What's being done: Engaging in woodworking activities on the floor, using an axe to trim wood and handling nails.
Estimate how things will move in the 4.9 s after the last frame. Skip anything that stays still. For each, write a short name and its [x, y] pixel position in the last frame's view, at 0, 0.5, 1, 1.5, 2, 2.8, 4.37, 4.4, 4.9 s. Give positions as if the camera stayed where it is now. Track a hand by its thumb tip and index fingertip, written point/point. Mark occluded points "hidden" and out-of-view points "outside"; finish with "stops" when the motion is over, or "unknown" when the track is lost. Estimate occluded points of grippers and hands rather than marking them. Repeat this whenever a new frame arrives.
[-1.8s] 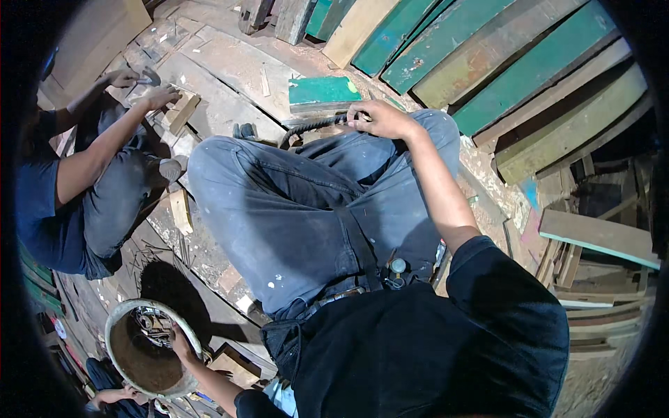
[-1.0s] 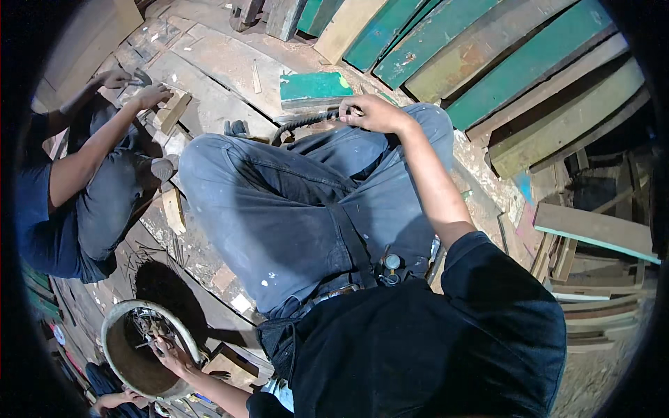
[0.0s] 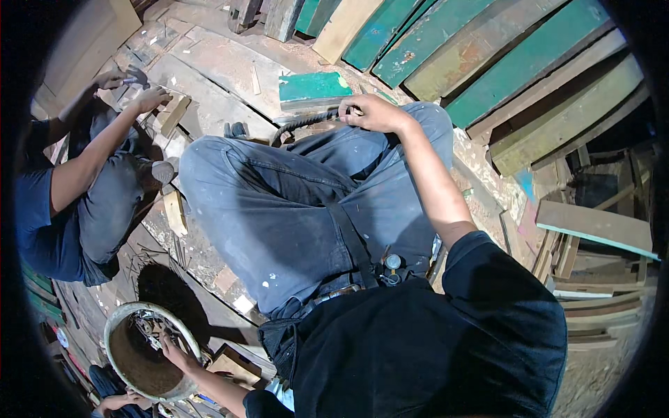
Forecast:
steel crowbar: [309, 120] [302, 122] [307, 122] [309, 120] [313, 120] [308, 120] [321, 114] [321, 114] [334, 115]
left hand: [164, 335]/[162, 328] [165, 338]/[157, 335] [166, 334]/[157, 331] [170, 330]/[162, 328] [165, 322]/[159, 317] [150, 334]/[144, 332] [159, 346]/[148, 347] [158, 345]/[148, 347] [150, 329]/[143, 332]
right hand: [344, 120]/[343, 117] [339, 120]/[336, 117] [342, 121]/[343, 117] [344, 119]/[342, 117] [347, 120]/[345, 117] [343, 122]/[342, 118] [346, 59]/[344, 57] [345, 63]/[343, 59] [366, 94]/[368, 88]

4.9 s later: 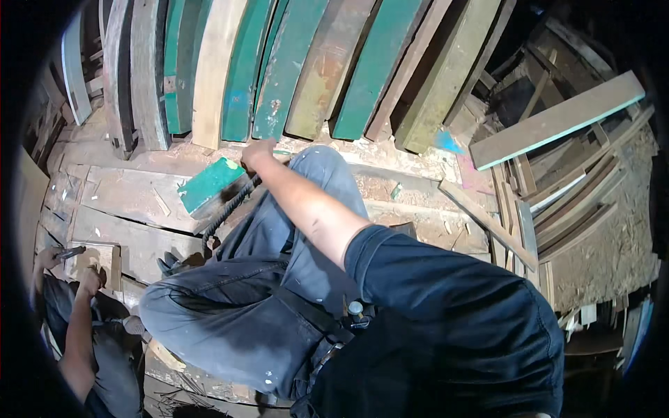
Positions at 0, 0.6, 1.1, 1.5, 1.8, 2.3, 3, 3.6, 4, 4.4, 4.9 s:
steel crowbar: [238, 199] [231, 205] [211, 208] stops
right hand: [254, 164]/[254, 157] [231, 203]/[235, 201] [214, 214]/[218, 206] [213, 213]/[220, 200] [215, 215]/[222, 203] stops

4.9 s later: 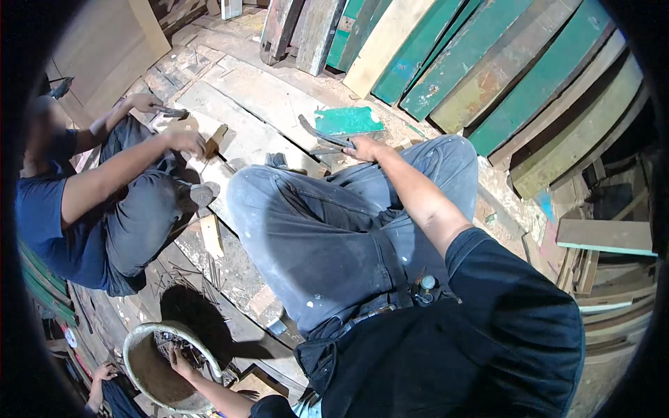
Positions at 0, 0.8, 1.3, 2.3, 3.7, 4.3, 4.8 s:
steel crowbar: [342, 142] [337, 143] [341, 143] [361, 142] [380, 94] [384, 83] [379, 85]
gray bucket: [171, 368] [171, 368] [162, 365] [153, 321] hidden hidden hidden
pile of rusty nails: [182, 351] [178, 351] [174, 352] [199, 280] stops
left hand: [176, 348]/[169, 342] [167, 346]/[162, 344] [148, 366]/[147, 358] [117, 315]/[114, 324] [336, 118]/[337, 105] unknown
right hand: [343, 151]/[350, 147] [342, 152]/[349, 147] [342, 152]/[345, 145] [361, 152]/[368, 147] [387, 100]/[389, 98] [392, 95]/[397, 97] [396, 93]/[400, 96]

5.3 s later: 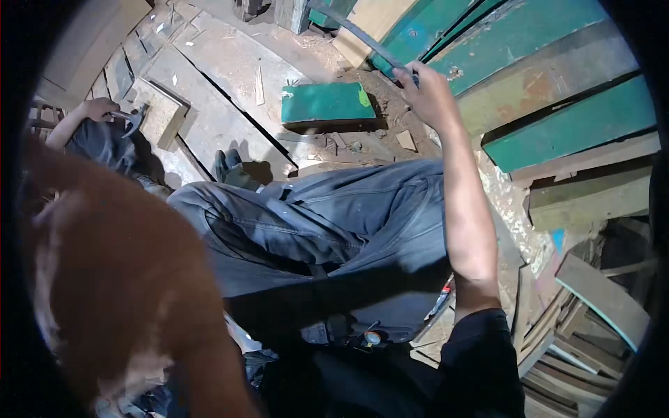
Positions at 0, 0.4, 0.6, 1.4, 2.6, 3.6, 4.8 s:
steel crowbar: [383, 53] [394, 65] [397, 60] [385, 64] [337, 104] [343, 102] [347, 88]
right hand: [409, 76]/[416, 80] [411, 84]/[420, 87] [410, 81]/[419, 84] [378, 80]/[369, 84] [346, 122]/[355, 132] [358, 117]/[368, 121] [356, 110]/[364, 116]

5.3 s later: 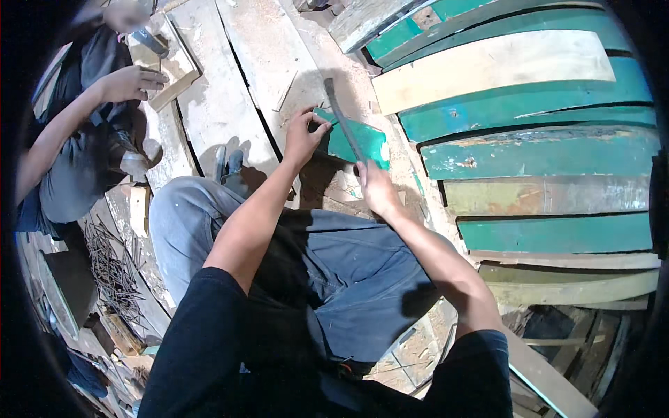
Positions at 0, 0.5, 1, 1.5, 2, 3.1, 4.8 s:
steel crowbar: [351, 141] [363, 133] [365, 129] [418, 119] [390, 150] [382, 148] [513, 144]
bent nail: [334, 123] [334, 123] [333, 122] [353, 139] [349, 129] [352, 136] [388, 92]
left hand: [326, 124]/[322, 121] [326, 126]/[322, 124] [324, 126]/[319, 124] [341, 137]/[337, 133] [340, 131]/[332, 129] [341, 138]/[334, 136] [375, 108]/[372, 98]
right hand: [362, 160]/[368, 163] [365, 154]/[369, 160] [363, 154]/[365, 160] [421, 142]/[418, 151] [399, 168]/[399, 165] [389, 174]/[392, 173] [497, 151]/[478, 153]

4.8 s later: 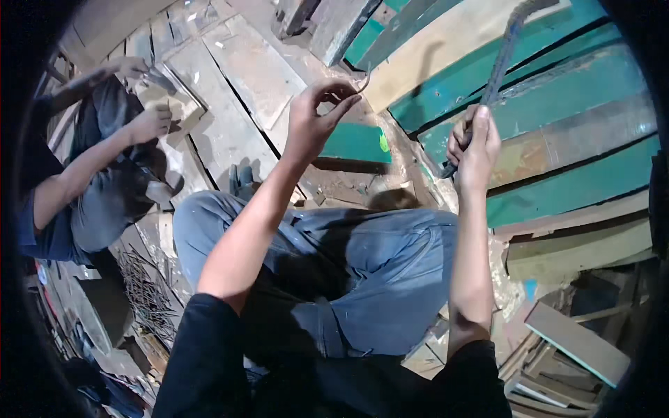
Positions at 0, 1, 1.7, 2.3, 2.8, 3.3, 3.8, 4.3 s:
steel crowbar: [489, 96] [368, 141] [471, 283] [471, 310] stops
bent nail: [364, 84] hidden [329, 136] [356, 137] [373, 139] [359, 137] stops
small axe: hidden [471, 331] [471, 331] [435, 333] [446, 331] [513, 204] [372, 123] [370, 122]
left hand: [355, 100]/[352, 92] [335, 159]/[337, 165] [327, 135]/[330, 130] [342, 135]/[343, 128] [358, 143]/[355, 137] [349, 140]/[344, 134] stops
right hand: [477, 108]/[462, 117] [363, 131]/[354, 140] [467, 301]/[470, 296] [406, 350]/[413, 350] [439, 340]/[432, 342] [512, 240]/[494, 241] [393, 163]/[398, 160] [391, 160]/[397, 159]

